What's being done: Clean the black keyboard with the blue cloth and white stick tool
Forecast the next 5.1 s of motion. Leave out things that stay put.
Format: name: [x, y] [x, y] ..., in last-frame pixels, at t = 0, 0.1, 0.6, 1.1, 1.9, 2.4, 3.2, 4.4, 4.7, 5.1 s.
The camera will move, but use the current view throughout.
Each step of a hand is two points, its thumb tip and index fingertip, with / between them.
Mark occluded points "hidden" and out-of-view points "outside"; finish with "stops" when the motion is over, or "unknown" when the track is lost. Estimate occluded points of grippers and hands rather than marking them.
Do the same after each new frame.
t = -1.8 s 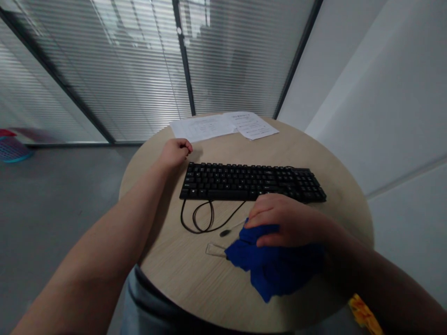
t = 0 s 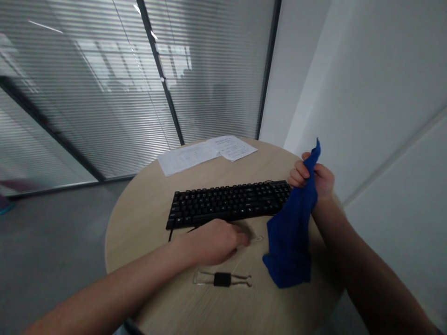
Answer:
blue cloth: [292, 233] [292, 232] [290, 234] [306, 221] [233, 219] [235, 219] [240, 222] [229, 222] [229, 225] [226, 226]
white stick brush with dark tip: [244, 240] [243, 247] [242, 260] [230, 256] stops
left hand: [235, 247]/[243, 250] [232, 252]/[240, 255] [232, 279]/[239, 271] [216, 200]/[217, 199] [194, 181]/[201, 181] [201, 184]/[202, 182] [190, 183]/[195, 186] [178, 193]/[176, 200] [177, 198]/[174, 203] [174, 203]/[175, 204]
right hand: [306, 164]/[304, 167] [308, 165]/[306, 168] [304, 166]/[298, 166] [340, 133]/[318, 152] [196, 168]/[195, 172] [202, 173]/[206, 172] [210, 183]/[205, 180] [192, 192]/[181, 179] [186, 193]/[185, 192] [182, 198]/[170, 197]

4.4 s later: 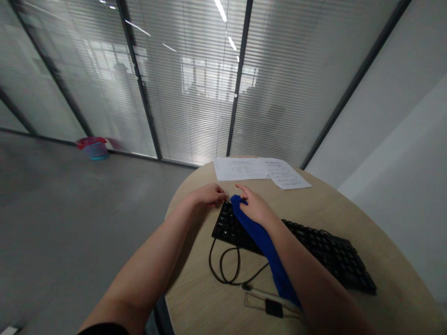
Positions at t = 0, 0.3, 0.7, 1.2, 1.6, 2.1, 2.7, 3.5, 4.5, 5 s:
blue cloth: [271, 253] [269, 256] [268, 257] [267, 257] [268, 257] [284, 264] [295, 263] [286, 264] [284, 269] [284, 268]
left hand: [229, 199]/[225, 204] [227, 203]/[222, 206] [223, 207]/[223, 207] [226, 206]/[224, 207] [225, 205]/[223, 207] [228, 199]/[227, 203] [237, 190]/[231, 200] [237, 193]/[230, 202] [237, 204]/[230, 207] [235, 206]/[231, 208]
right hand: [242, 204]/[236, 187] [237, 202]/[235, 201] [233, 206]/[222, 200] [234, 205]/[224, 202] [234, 205]/[225, 202] [272, 202]/[264, 206] [260, 192]/[257, 179] [241, 205]/[240, 201] [242, 209]/[235, 209] [240, 210]/[236, 211]

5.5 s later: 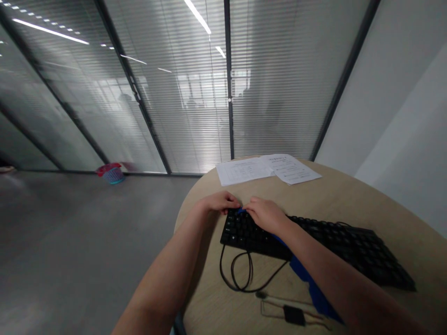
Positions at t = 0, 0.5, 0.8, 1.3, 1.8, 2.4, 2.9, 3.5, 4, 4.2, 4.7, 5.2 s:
left hand: [242, 207]/[235, 211] [245, 207]/[236, 212] [247, 208]/[237, 212] [244, 207]/[235, 211] [246, 223]/[245, 207] [250, 229]/[247, 209] [251, 228]/[247, 209] [251, 229]/[247, 208] [255, 232]/[255, 216] stops
right hand: [247, 210]/[243, 212] [253, 210]/[249, 212] [253, 210]/[249, 213] [257, 210]/[255, 214] [265, 211]/[261, 213] [258, 212]/[254, 213] [256, 211]/[253, 213] [262, 210]/[257, 212] stops

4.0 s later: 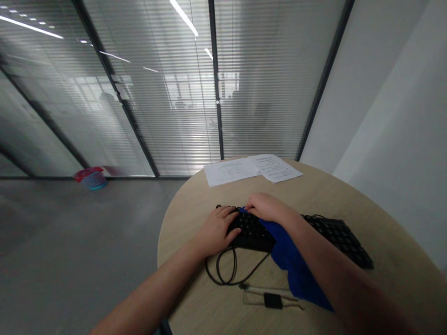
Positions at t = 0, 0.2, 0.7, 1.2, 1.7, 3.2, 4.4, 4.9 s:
blue cloth: [287, 258] [287, 258] [286, 258] [288, 257] [290, 255] [297, 268] [300, 268] [301, 270]
white stick brush with dark tip: [267, 290] [267, 290] [267, 290] [267, 290] [267, 290] [267, 290] [267, 290] [287, 293]
left hand: [240, 230]/[240, 215] [240, 232]/[241, 213] [243, 232]/[242, 212] [241, 231]/[241, 212] [234, 218]/[236, 204] [224, 209]/[222, 204] [275, 295]/[267, 291] [280, 280]/[275, 282]
right hand: [249, 211]/[246, 213] [248, 209]/[245, 213] [247, 210]/[246, 214] [247, 210]/[245, 213] [256, 206]/[255, 210] stops

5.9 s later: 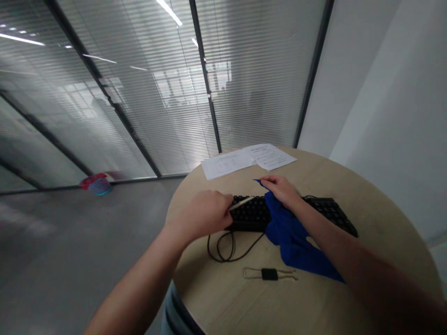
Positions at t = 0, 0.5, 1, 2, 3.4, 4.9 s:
white stick brush with dark tip: [237, 205] [216, 182] [225, 188] [233, 195] [234, 193] [243, 197]
left hand: [226, 211]/[225, 212] [219, 181]/[222, 184] [227, 188]/[234, 187] [225, 195]/[221, 202] [230, 195]/[228, 200] [233, 198]/[230, 202]
right hand: [260, 182]/[257, 181] [252, 201]/[247, 199] [252, 199]/[248, 200] [260, 190]/[258, 192] [256, 199]/[251, 200] [260, 198]/[257, 200]

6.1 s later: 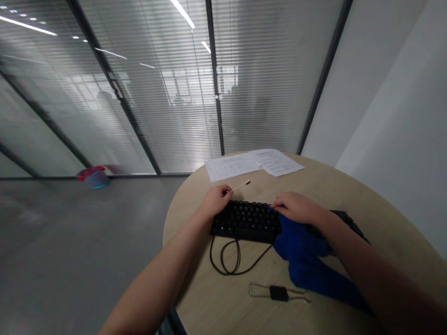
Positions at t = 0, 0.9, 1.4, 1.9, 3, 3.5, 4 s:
blue cloth: [302, 254] [302, 254] [304, 254] [303, 254] [304, 255] [310, 257] [310, 259]
white stick brush with dark tip: [236, 188] [250, 202] [251, 208] [247, 198] [255, 201] [270, 255] [267, 265]
left hand: [232, 192]/[233, 195] [241, 203]/[241, 206] [244, 208]/[244, 210] [241, 199]/[241, 202] [244, 202]/[245, 206] [259, 250]/[260, 259] [268, 261]/[263, 259]
right hand: [275, 208]/[272, 210] [277, 206]/[276, 209] [289, 202]/[283, 203] [286, 207]/[280, 207] [284, 206]/[279, 208] [287, 208]/[281, 209] [287, 210]/[284, 213]

